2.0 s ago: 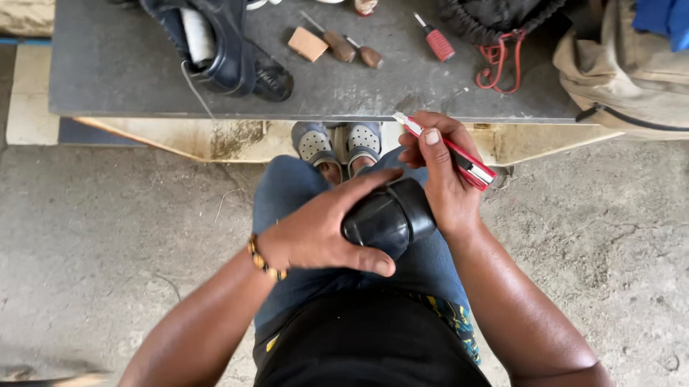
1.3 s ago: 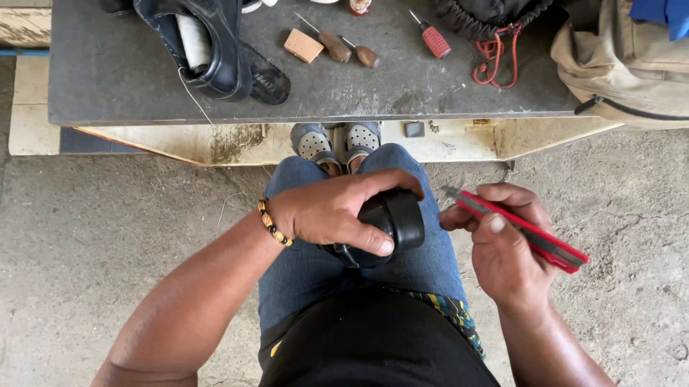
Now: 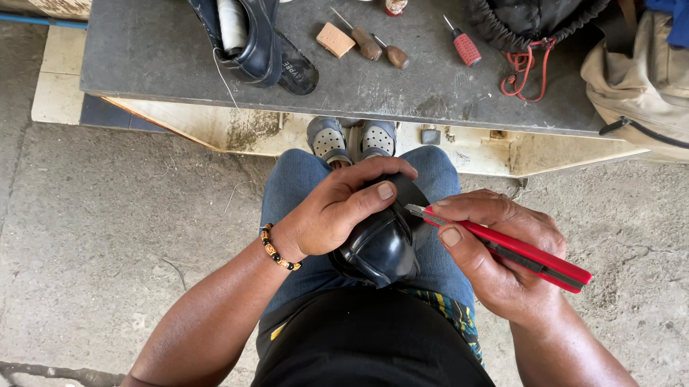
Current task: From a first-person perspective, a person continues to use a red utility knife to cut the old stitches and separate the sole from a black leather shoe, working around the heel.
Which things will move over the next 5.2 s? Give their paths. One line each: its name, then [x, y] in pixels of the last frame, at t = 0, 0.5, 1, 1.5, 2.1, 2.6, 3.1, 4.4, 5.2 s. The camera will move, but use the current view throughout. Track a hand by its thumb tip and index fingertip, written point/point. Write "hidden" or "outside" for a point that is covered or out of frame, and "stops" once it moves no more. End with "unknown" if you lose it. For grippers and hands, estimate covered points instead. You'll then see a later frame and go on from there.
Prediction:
black leather shoe: [380, 234] [380, 230] [381, 228] [370, 223] [374, 225] [377, 226] [375, 226] [369, 222] [371, 222]
red utility knife: [502, 247] [495, 246] [495, 254] [522, 249] [500, 232] [489, 229] [483, 239] [472, 225] [465, 236]
left hand: [390, 188]/[415, 176] [392, 182]/[410, 178] [390, 181]/[408, 177] [376, 170]/[394, 170] [383, 189]/[413, 162] [387, 171]/[416, 163] [381, 170]/[408, 168] [376, 160]/[399, 171] [377, 159]/[393, 175]
right hand: [446, 225]/[440, 215] [442, 225]/[439, 211] [446, 232]/[445, 221] [481, 235]/[473, 220] [455, 218]/[454, 201] [436, 214]/[433, 198] [433, 220]/[431, 210] [425, 213]/[420, 199] [425, 224]/[425, 215]

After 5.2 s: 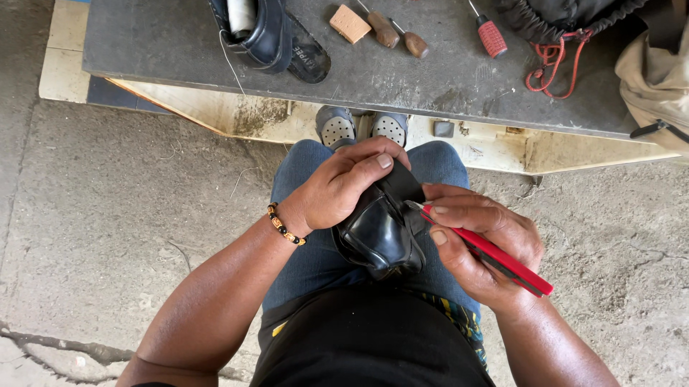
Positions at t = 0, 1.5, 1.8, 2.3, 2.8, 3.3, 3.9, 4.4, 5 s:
black leather shoe: [380, 224] [377, 204] [378, 206] [365, 213] [380, 205] [401, 210] [396, 213] stops
red utility knife: [481, 246] [467, 203] [473, 209] [532, 228] [441, 201] [478, 196] [471, 255] [463, 252] [463, 255]
left hand: [389, 158]/[405, 174] [374, 127]/[394, 143] [375, 130]/[395, 144] [367, 134]/[386, 149] [356, 236]/[344, 224] [399, 244]/[374, 188] [400, 266]/[377, 213] [402, 267]/[378, 217] [401, 268]/[380, 220]
right hand: [439, 231]/[439, 221] [425, 189]/[426, 183] [431, 197]/[431, 188] [501, 215]/[495, 195] [430, 181]/[419, 170] [466, 180]/[453, 171] [426, 242]/[426, 228] [422, 236]/[421, 230] [424, 244]/[422, 236]

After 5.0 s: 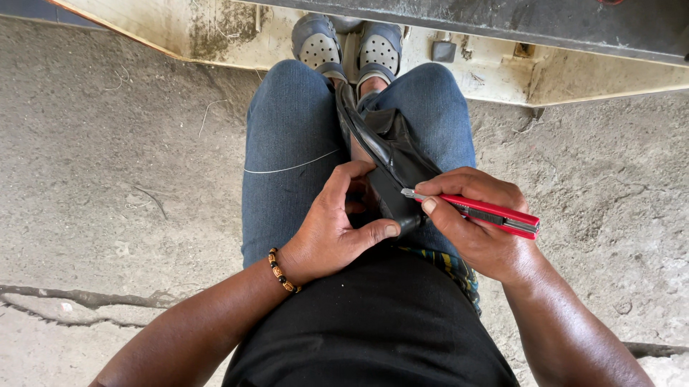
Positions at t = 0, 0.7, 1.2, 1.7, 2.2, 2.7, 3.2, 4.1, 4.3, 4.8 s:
black leather shoe: [392, 163] [396, 166] [398, 166] [394, 166] [389, 166] [393, 161] [395, 161] [380, 170] [377, 169] [373, 173]
red utility knife: [473, 211] [484, 238] [481, 250] [532, 244] [483, 223] [472, 228] [470, 234] [476, 203] [473, 206] [470, 207]
left hand: [398, 224]/[372, 166] [397, 224]/[374, 166] [393, 222]/[371, 164] [384, 221]/[368, 169] [389, 233]/[372, 173] [397, 234]/[379, 171] [396, 236]/[377, 175] [364, 208]/[366, 168] [361, 198]/[360, 185] [332, 250]/[335, 249]
right hand: [427, 197]/[424, 187] [436, 219]/[435, 207] [433, 231]/[435, 221] [497, 229]/[496, 220] [437, 207]/[435, 193] [428, 209]/[431, 200] [422, 217]/[425, 208] [444, 190]/[435, 176] [440, 193]/[431, 177] [432, 192]/[423, 176]

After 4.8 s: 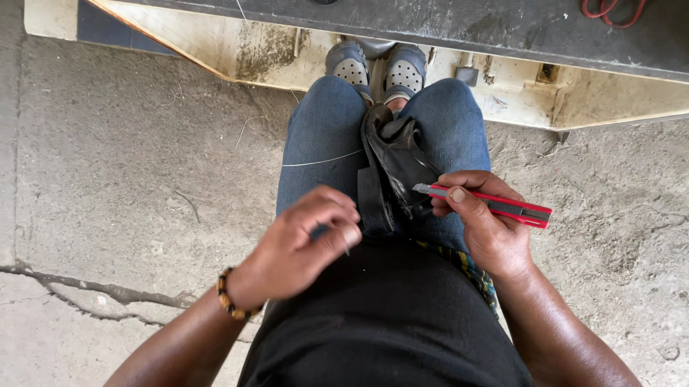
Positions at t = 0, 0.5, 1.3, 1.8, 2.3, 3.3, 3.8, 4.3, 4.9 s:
black leather shoe: [394, 170] [410, 162] [396, 161] [393, 163] [394, 163] [419, 159] stops
red utility knife: [484, 203] [505, 198] [481, 203] [481, 202] [478, 204] [516, 195] [493, 197] [490, 198] [498, 225]
left hand: [354, 231]/[357, 233] [409, 219]/[411, 178] [375, 196]/[372, 194] [358, 213]/[348, 208] [372, 198]/[367, 197] [416, 201]/[402, 154] [411, 207]/[397, 162] [413, 210]/[399, 164] [415, 215]/[402, 169]
right hand: [449, 188]/[441, 175] [477, 179]/[469, 169] [445, 188]/[439, 175] [446, 188]/[440, 177] [444, 189]/[438, 177] [469, 176]/[467, 164] [452, 178]/[451, 169] [450, 183]/[449, 172] [456, 207]/[458, 194]

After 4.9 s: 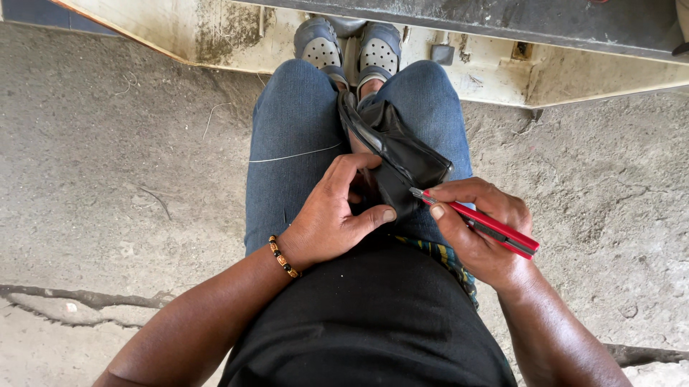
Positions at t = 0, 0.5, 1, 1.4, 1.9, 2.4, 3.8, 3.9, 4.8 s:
black leather shoe: [393, 156] [391, 156] [339, 226] [300, 163] [353, 184] [356, 185] [361, 183] [360, 182] [368, 196]
red utility knife: [477, 220] [504, 217] [556, 217] [456, 214] [527, 211] [537, 220] [520, 229] [519, 229] [560, 220]
left hand: [393, 212]/[377, 162] [387, 214]/[370, 157] [278, 192]/[349, 156] [248, 100]/[256, 91] [394, 79]/[406, 127] [419, 87]/[420, 137] [424, 84]/[421, 136] [419, 83]/[417, 136] [440, 98]/[430, 148]
right hand: [434, 202]/[436, 189] [461, 201]/[464, 189] [528, 212]/[510, 188] [427, 215]/[408, 197] [469, 195]/[461, 169] [457, 195]/[455, 176] [449, 202]/[453, 191] [449, 203]/[451, 194] [471, 192]/[470, 171]

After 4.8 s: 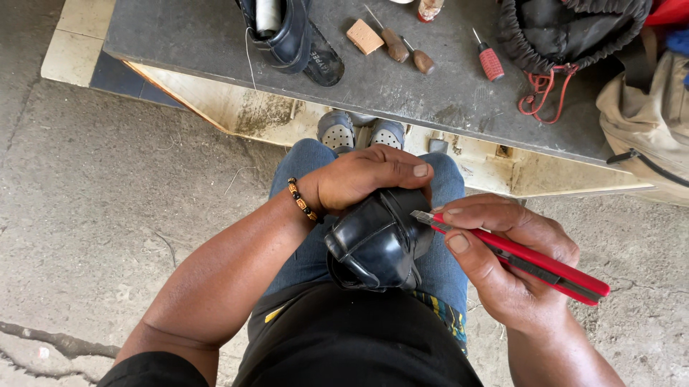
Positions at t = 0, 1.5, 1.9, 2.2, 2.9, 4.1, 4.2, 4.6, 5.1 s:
red utility knife: [512, 255] [499, 268] [508, 251] [495, 250] [491, 261] [506, 258] [507, 258] [498, 259] [491, 264]
left hand: [433, 171]/[426, 205] [422, 168]/[421, 200] [416, 165]/[416, 195] [415, 164]/[415, 198] [417, 166]/[419, 199] [423, 169]/[422, 207] [421, 170]/[421, 206] [420, 170]/[419, 206] [410, 167]/[412, 200]
right hand: [453, 233]/[453, 219] [447, 249]/[446, 242] [454, 238]/[454, 223] [440, 235]/[437, 221] [439, 242]/[438, 236] [443, 237]/[441, 224] [444, 237]/[444, 224] [439, 236]/[437, 227] [437, 252]/[437, 242]

